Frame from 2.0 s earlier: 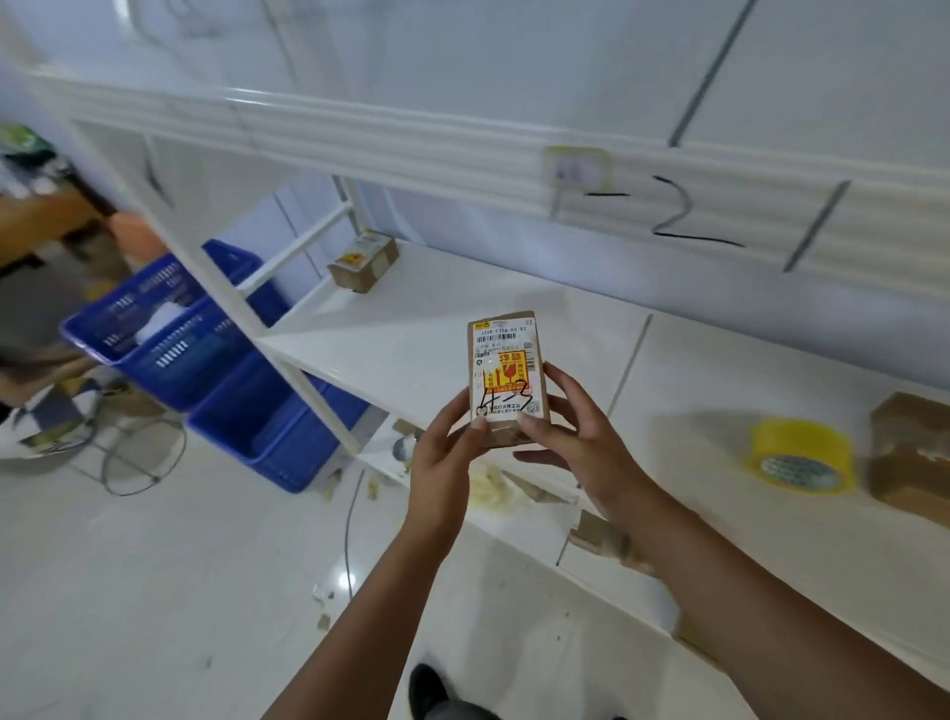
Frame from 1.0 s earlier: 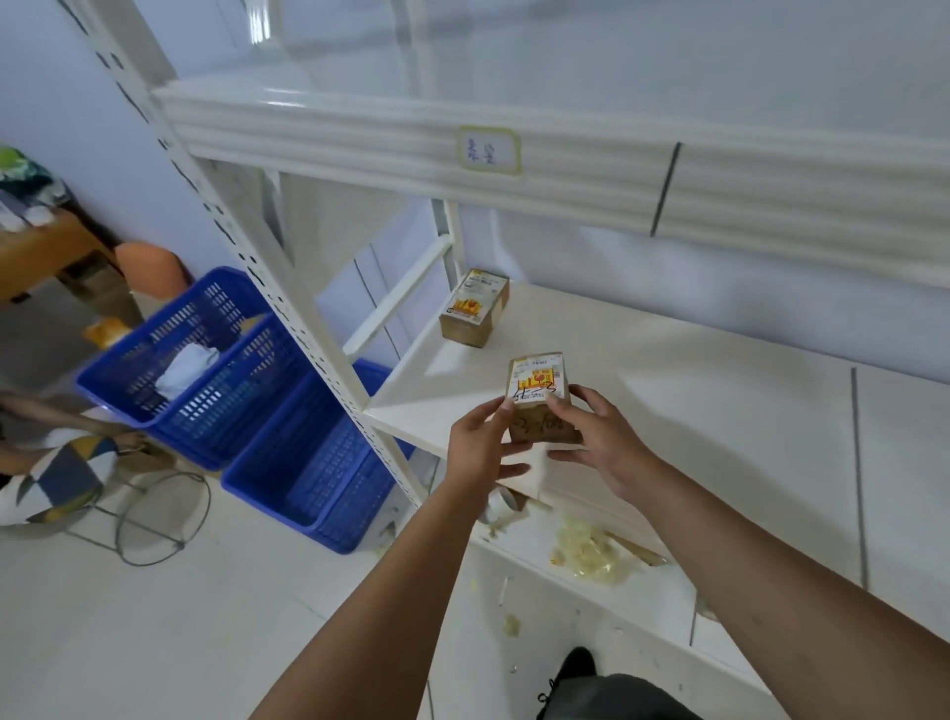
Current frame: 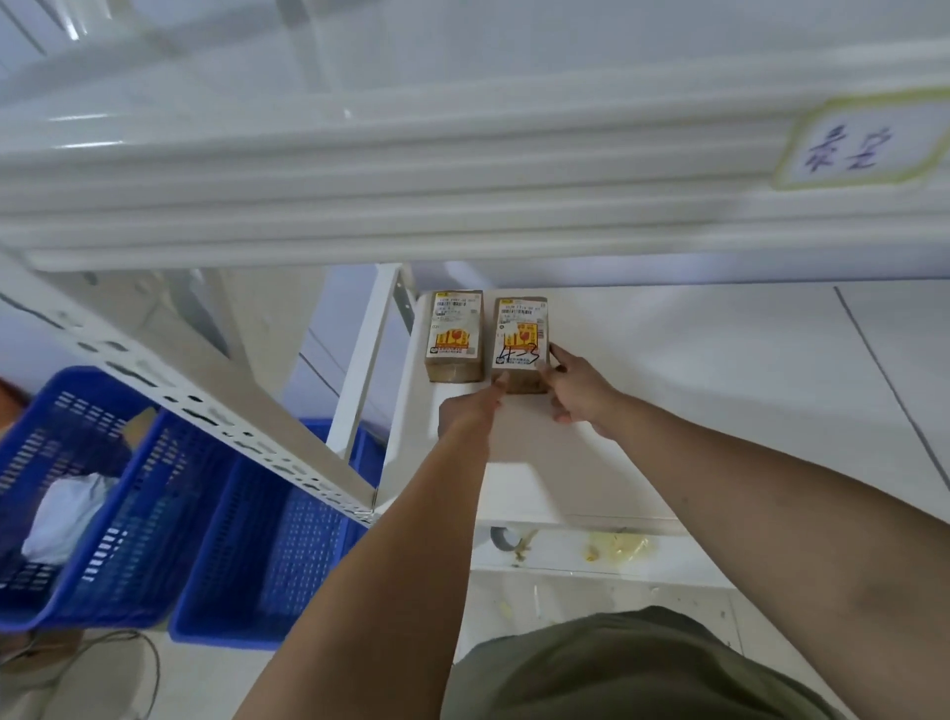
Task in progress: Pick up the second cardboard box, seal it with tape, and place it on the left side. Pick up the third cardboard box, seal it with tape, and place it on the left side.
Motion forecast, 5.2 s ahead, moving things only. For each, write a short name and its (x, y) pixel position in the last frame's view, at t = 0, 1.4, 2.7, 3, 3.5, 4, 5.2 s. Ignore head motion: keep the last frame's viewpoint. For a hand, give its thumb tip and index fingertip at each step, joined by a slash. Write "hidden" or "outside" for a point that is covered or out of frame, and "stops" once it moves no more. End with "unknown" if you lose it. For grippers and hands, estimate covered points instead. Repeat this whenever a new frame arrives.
left hand: (506, 371)/(498, 401) outside outside outside outside outside outside
right hand: (537, 360)/(544, 342) outside outside outside outside outside outside

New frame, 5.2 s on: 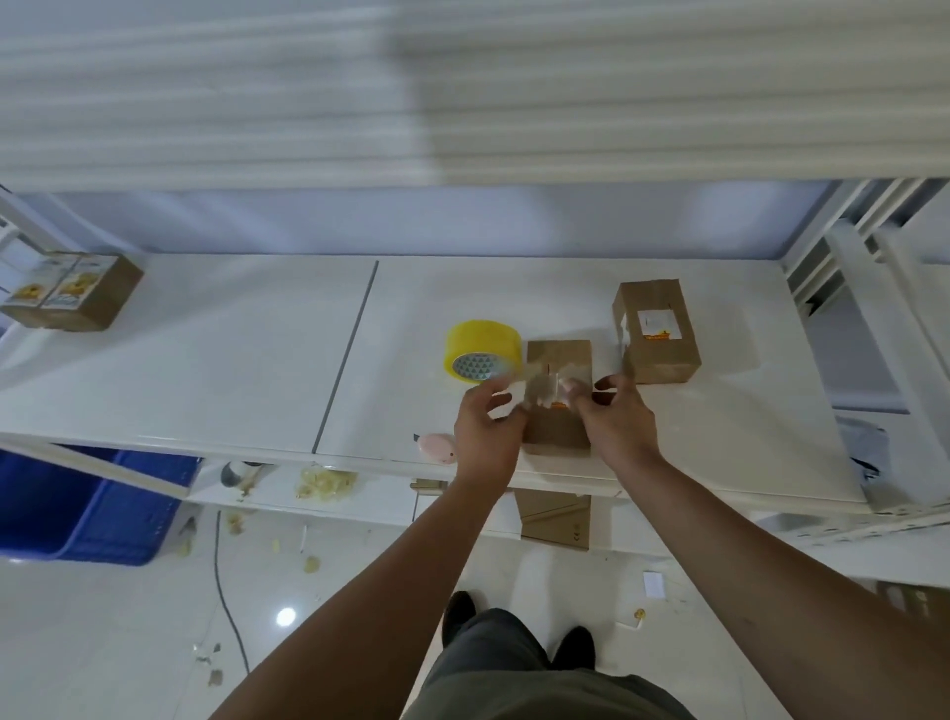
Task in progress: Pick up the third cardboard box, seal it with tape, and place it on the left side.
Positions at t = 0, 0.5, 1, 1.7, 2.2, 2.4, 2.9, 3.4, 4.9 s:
cardboard box with two fragile stickers: (558, 395) (555, 407) (555, 407) (555, 407) (555, 407) (555, 407) (555, 407) (549, 395) (405, 360)
yellow roll of packing tape: (482, 352) (482, 352) (480, 353) (508, 340) (625, 352) (642, 376) (638, 395) (619, 399) (506, 347)
left hand: (520, 401)/(506, 377) (419, 376)/(439, 345) (443, 365)/(453, 361) (441, 354)/(449, 336) (535, 354)/(538, 341) (528, 356)/(530, 347) (516, 367)/(517, 361) (523, 365)/(519, 348) (413, 374)/(411, 335)
right hand: (566, 379)/(593, 387) (503, 356)/(539, 312) (498, 366)/(501, 331) (524, 364)/(526, 323) (631, 315)/(622, 322) (620, 336)/(636, 346) (607, 364)/(637, 379) (592, 361)/(614, 380) (476, 352)/(484, 336)

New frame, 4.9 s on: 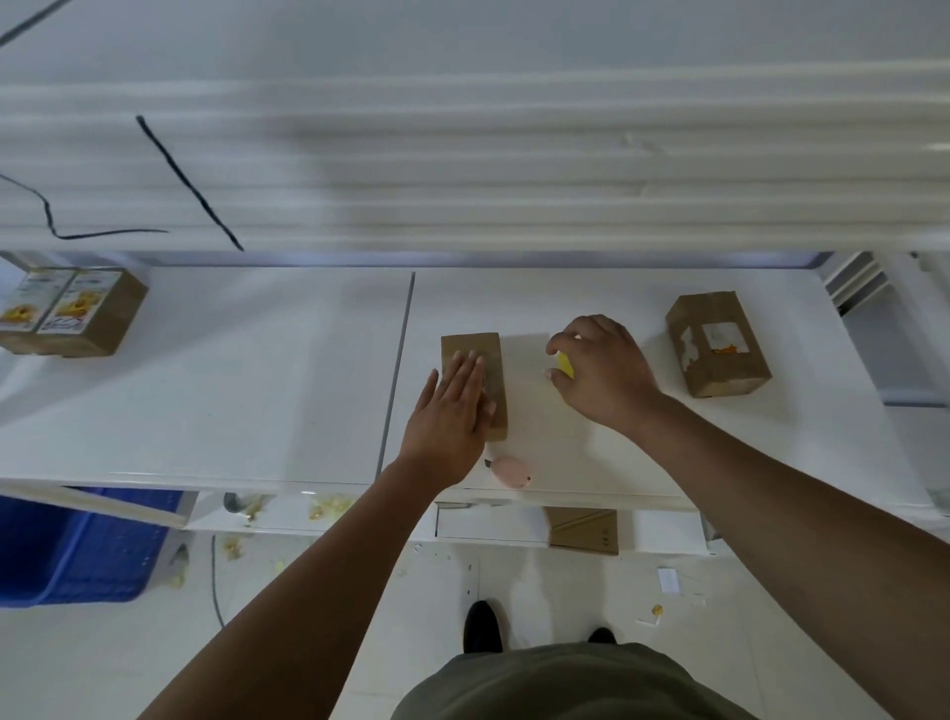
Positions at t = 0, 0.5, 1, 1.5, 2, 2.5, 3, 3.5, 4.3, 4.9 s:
cardboard box with two fragile stickers: (475, 382) (470, 383) (455, 385) (449, 384) (440, 402) (456, 407) (448, 408) (451, 397) (455, 374) (455, 374)
small pink box cutter: (509, 471) (510, 469) (512, 386) (509, 403) (533, 431) hidden hidden hidden (517, 410) (517, 410)
left hand: (487, 397)/(477, 355) (494, 409)/(491, 363) (476, 413)/(472, 361) (474, 414)/(468, 362) (458, 427)/(424, 381) (459, 419)/(440, 386) (439, 362)/(454, 372) (444, 374)/(445, 357) (511, 351)/(522, 320) (513, 376)/(515, 381)
right hand: (552, 372)/(556, 354) (494, 482)/(518, 450) (508, 397)/(511, 395) (516, 402)/(520, 411) (535, 419)/(558, 424) (503, 374)/(491, 394) (468, 369)/(486, 399) (466, 365)/(495, 393) (550, 363)/(566, 347) (574, 370)/(581, 352)

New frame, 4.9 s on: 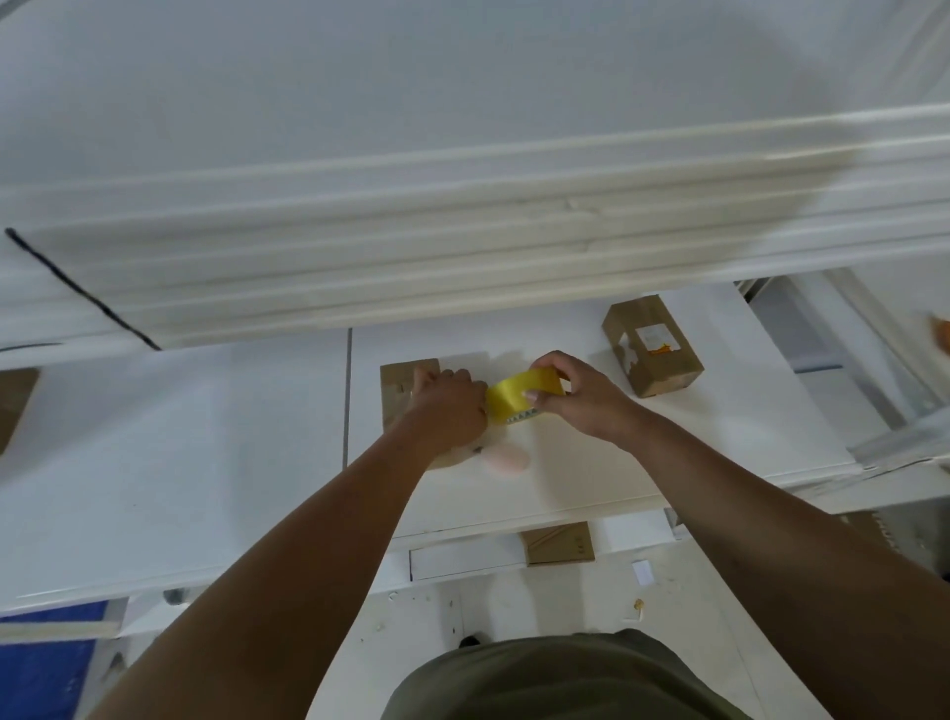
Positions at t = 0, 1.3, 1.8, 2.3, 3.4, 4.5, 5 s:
cardboard box with two fragile stickers: (416, 404) (416, 404) (416, 404) (416, 404) (416, 404) (401, 419) (366, 399)
yellow roll of packing tape: (522, 396) (528, 390) (550, 395) (589, 368) (460, 379) (471, 386) (445, 370)
left hand: (468, 407)/(471, 411) (456, 403)/(465, 345) (504, 468)/(487, 423) (514, 433)/(507, 398) (354, 388)/(361, 399) (404, 408)/(371, 399) (402, 438)/(361, 377)
right hand: (527, 393)/(531, 374) (537, 399)/(544, 384) (553, 392)/(562, 383) (602, 362)/(602, 354) (477, 365)/(484, 366) (443, 361)/(465, 368) (459, 339)/(462, 355)

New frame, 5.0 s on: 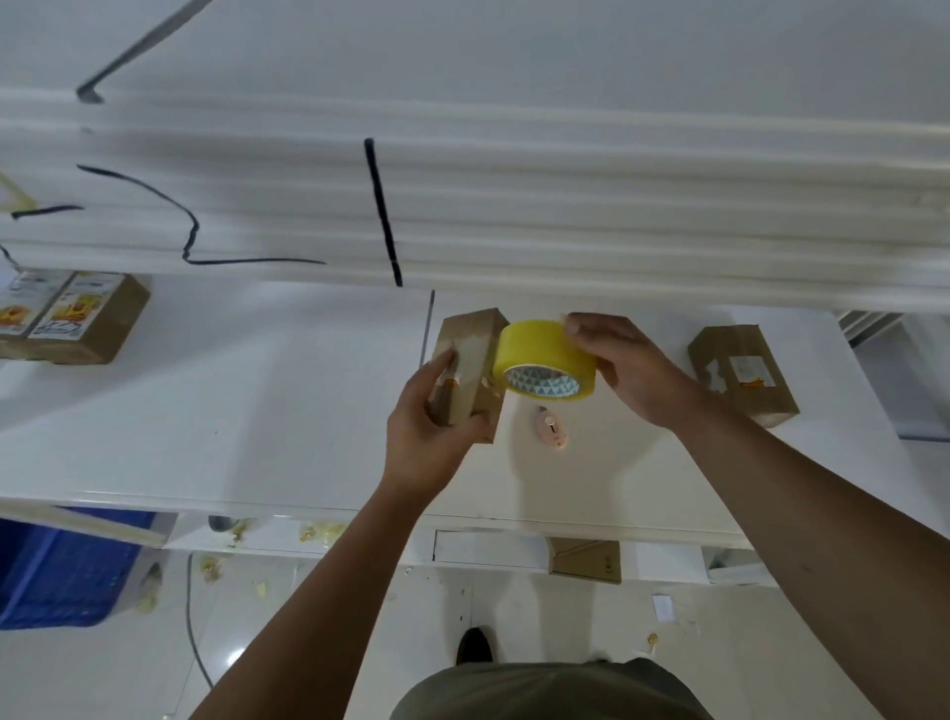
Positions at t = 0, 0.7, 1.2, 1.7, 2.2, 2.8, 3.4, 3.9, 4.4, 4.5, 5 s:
cardboard box with two fragile stickers: (468, 374) (484, 361) (495, 368) (452, 349) (506, 361) (511, 375) (462, 367) (470, 360) (483, 388) (483, 397) (476, 401)
yellow roll of packing tape: (545, 361) (628, 445) (650, 489) hidden hidden hidden (664, 460) (603, 389) (628, 388) (623, 393) (593, 391)
left hand: (485, 420)/(451, 353) (457, 383)/(485, 354) (493, 391)/(492, 363) (418, 358)/(425, 363) (461, 372)/(503, 378) (525, 397)/(502, 369) (445, 381)/(463, 379) (463, 374)/(477, 368) (466, 383)/(477, 395) (469, 401)/(462, 406) (466, 398)/(444, 361)
right hand: (562, 332)/(564, 349) (553, 346)/(578, 390) (533, 360)/(558, 409) (564, 372)/(557, 409) (567, 365)/(586, 411) (550, 362)/(595, 411) (574, 339)/(602, 371) (590, 327)/(603, 353) (570, 357)/(613, 362) (576, 364)/(614, 370) (577, 392)/(569, 371)

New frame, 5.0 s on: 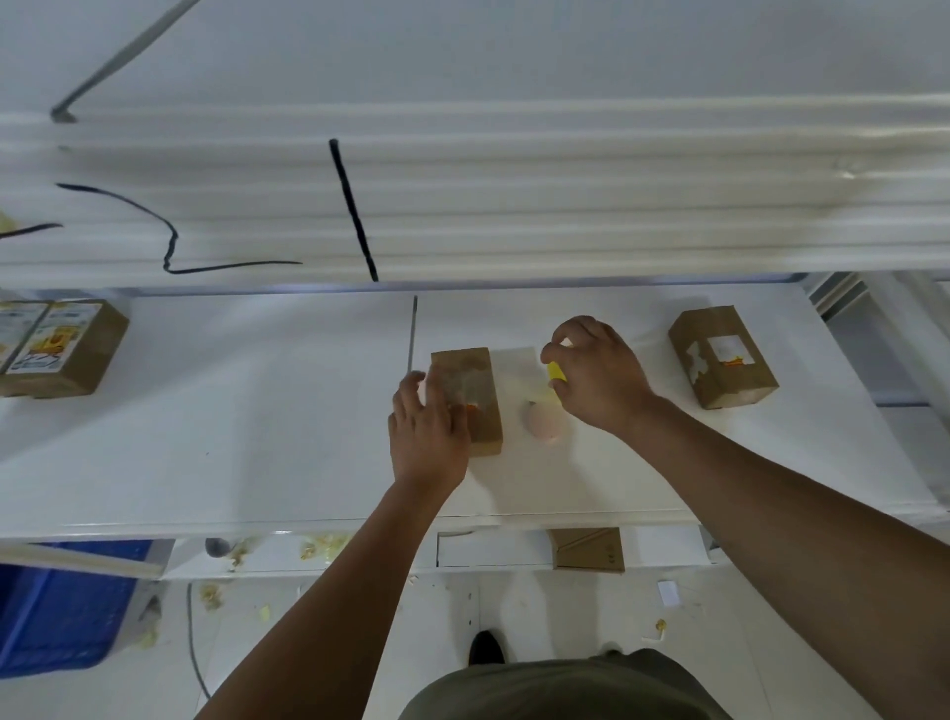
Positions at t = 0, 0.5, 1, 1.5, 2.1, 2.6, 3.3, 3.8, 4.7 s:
cardboard box with two fragile stickers: (466, 401) (464, 400) (463, 401) (456, 410) (474, 437) (475, 439) (494, 429) (514, 446) (170, 645)
yellow roll of packing tape: (572, 373) (553, 380) stops
small pink box cutter: (543, 422) (535, 421) (514, 376) (545, 427) hidden hidden hidden hidden (516, 543)
left hand: (456, 399)/(432, 364) (475, 403)/(454, 366) (473, 404)/(454, 367) (467, 414)/(428, 376) (481, 454)/(419, 405) (461, 401)/(469, 406) (477, 430)/(498, 421) (480, 460)/(480, 422) (134, 683)/(143, 621)
right hand: (564, 383)/(555, 364) (534, 428)/(549, 397) (511, 376)/(519, 373) (541, 431)/(548, 425) (496, 406)/(510, 428) (479, 428)/(492, 430) (528, 438)/(553, 410) (550, 462)/(553, 416) (205, 633)/(214, 579)

